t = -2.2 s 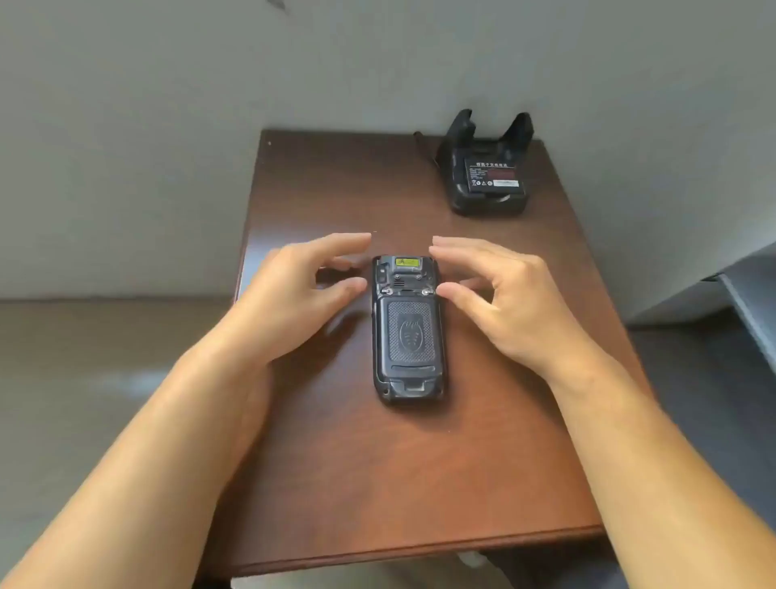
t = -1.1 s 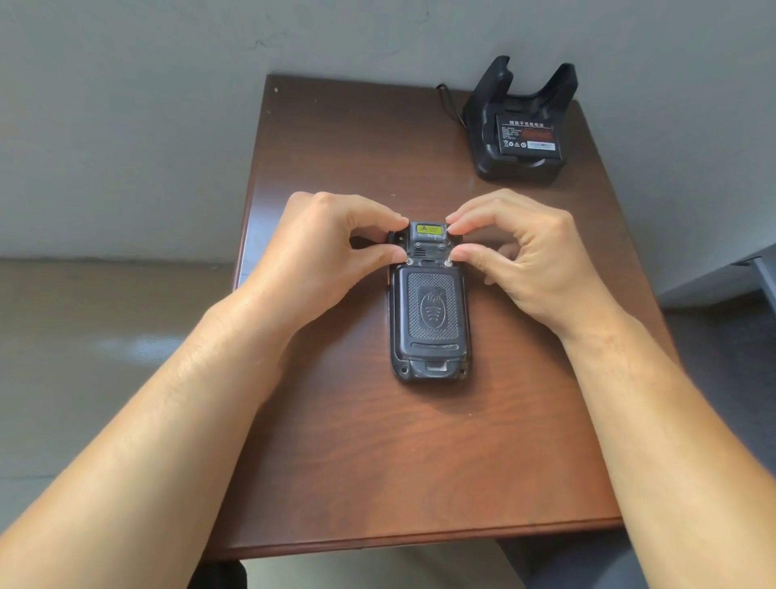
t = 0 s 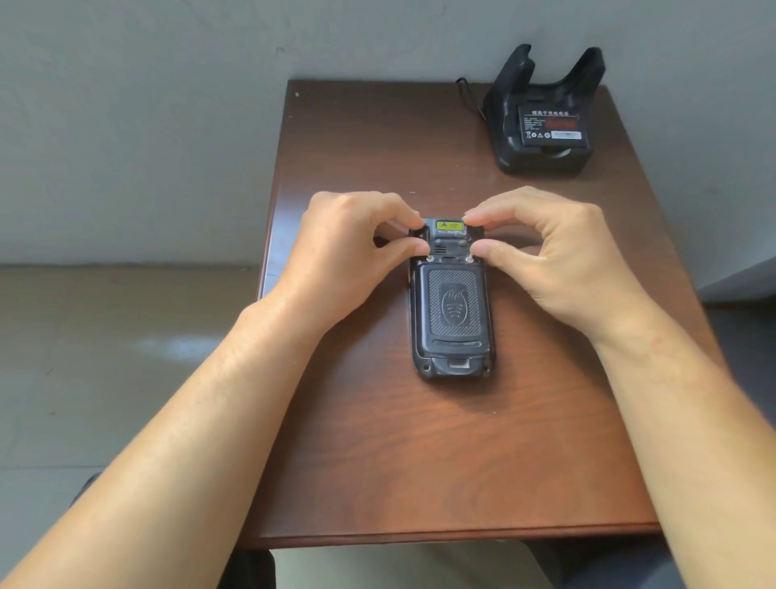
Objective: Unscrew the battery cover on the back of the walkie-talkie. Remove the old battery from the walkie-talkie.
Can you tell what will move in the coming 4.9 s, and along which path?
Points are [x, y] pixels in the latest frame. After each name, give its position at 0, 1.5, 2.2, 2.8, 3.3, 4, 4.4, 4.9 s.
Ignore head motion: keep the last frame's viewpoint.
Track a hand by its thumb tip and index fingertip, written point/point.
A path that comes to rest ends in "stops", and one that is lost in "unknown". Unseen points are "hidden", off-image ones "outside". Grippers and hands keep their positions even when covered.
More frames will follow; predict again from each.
black textured battery cover: [453, 307] [453, 307] [444, 303] [480, 274] [577, 324] hidden hidden hidden
left hand: [427, 245]/[416, 224] [417, 237]/[433, 201] [424, 231]/[431, 208] stops
right hand: [475, 247]/[470, 219] [434, 243]/[446, 191] [399, 300]/[447, 255] [483, 223]/[463, 207] [567, 278]/[554, 284] [441, 348]/[442, 263] [447, 350]/[437, 263] [454, 341]/[435, 264]

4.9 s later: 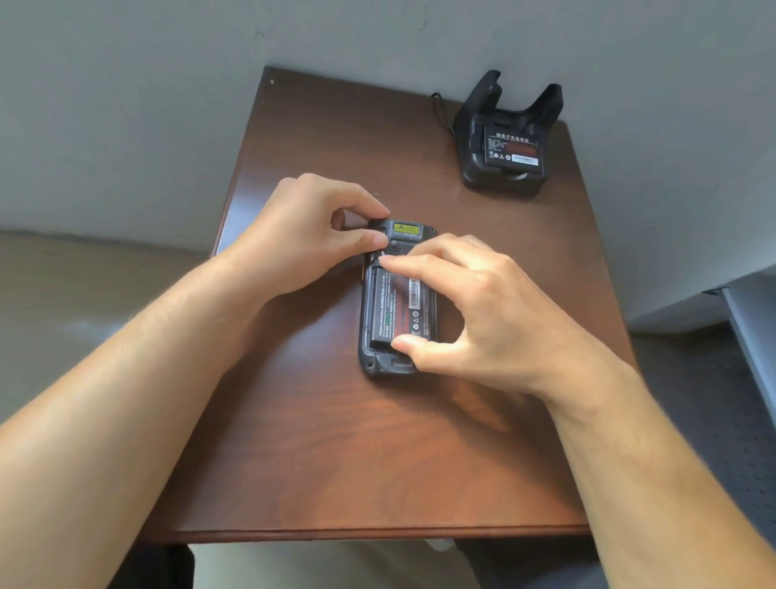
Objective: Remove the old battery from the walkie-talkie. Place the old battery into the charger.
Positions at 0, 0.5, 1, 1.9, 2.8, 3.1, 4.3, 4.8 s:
black battery with red and white label: [401, 306] [400, 310] [402, 311] [509, 232] [511, 249] stops
black battery with white heading and red label: [512, 149] [512, 149] [512, 149] [512, 149] [512, 149] [512, 149] [519, 145] [443, 289]
right hand: [399, 340]/[389, 264] [414, 306]/[366, 288] [389, 347]/[357, 292] [486, 232]/[514, 171] [489, 214]/[534, 172] [514, 175]/[514, 113] [518, 169]/[507, 126] [463, 295]/[420, 238]

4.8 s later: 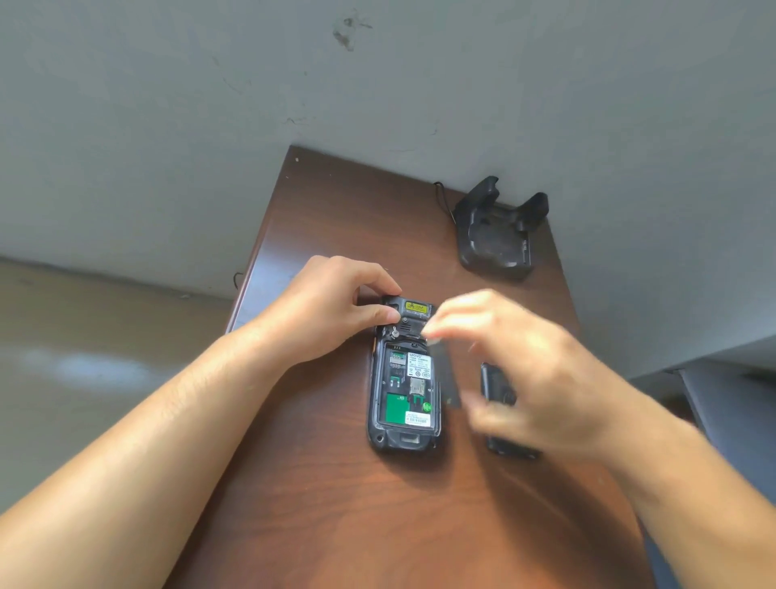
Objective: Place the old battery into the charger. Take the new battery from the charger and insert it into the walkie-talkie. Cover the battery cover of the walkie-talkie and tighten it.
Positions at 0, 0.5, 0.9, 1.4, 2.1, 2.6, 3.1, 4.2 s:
black textured battery cover: [509, 409] [509, 409] [509, 409] [509, 409] [509, 409] [519, 408] [518, 418] [412, 384]
black battery with white heading and red label: [449, 370] [412, 407] [408, 419] [406, 384] [408, 384] [408, 384] [408, 384] hidden
right hand: [467, 378]/[432, 325] [420, 416]/[389, 417] [414, 485]/[387, 421] [414, 399]/[398, 375] [409, 410]/[425, 332] [497, 417]/[524, 356] [529, 376]/[530, 357] [416, 352]/[417, 326]

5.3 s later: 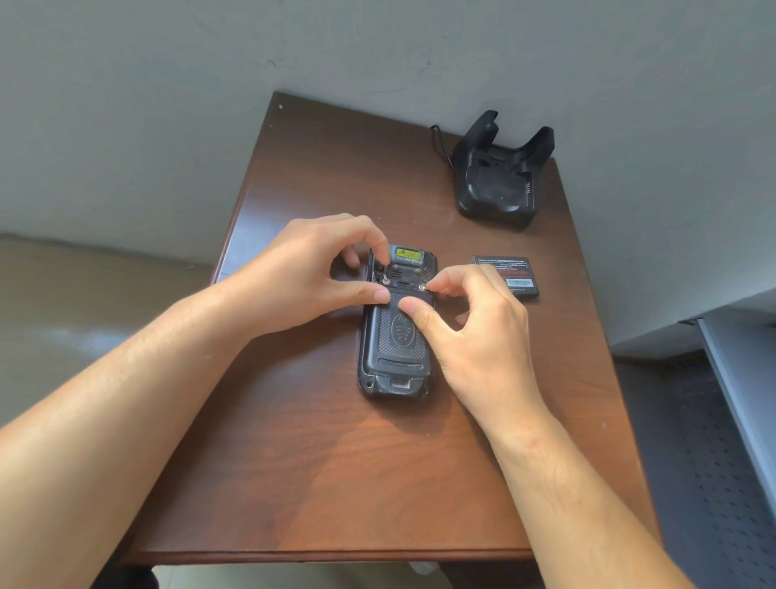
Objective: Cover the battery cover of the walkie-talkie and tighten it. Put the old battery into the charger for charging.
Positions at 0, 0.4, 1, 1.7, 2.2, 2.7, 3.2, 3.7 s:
black battery with red and white label: [506, 276] [506, 276] [506, 276] [506, 276] [502, 278] [530, 140] [514, 165] [509, 177]
left hand: [393, 299]/[386, 263] [389, 300]/[381, 273] [388, 298]/[379, 276] [387, 290]/[380, 282] [358, 278]/[386, 239] [327, 270]/[380, 247] [328, 266]/[381, 243] [334, 262]/[379, 247]
right hand: [405, 301]/[430, 288] [406, 301]/[430, 287] [408, 300]/[431, 287] [410, 297]/[430, 288] [504, 292]/[473, 232] [525, 179]/[514, 121] [510, 191]/[500, 141] [502, 198]/[490, 151]

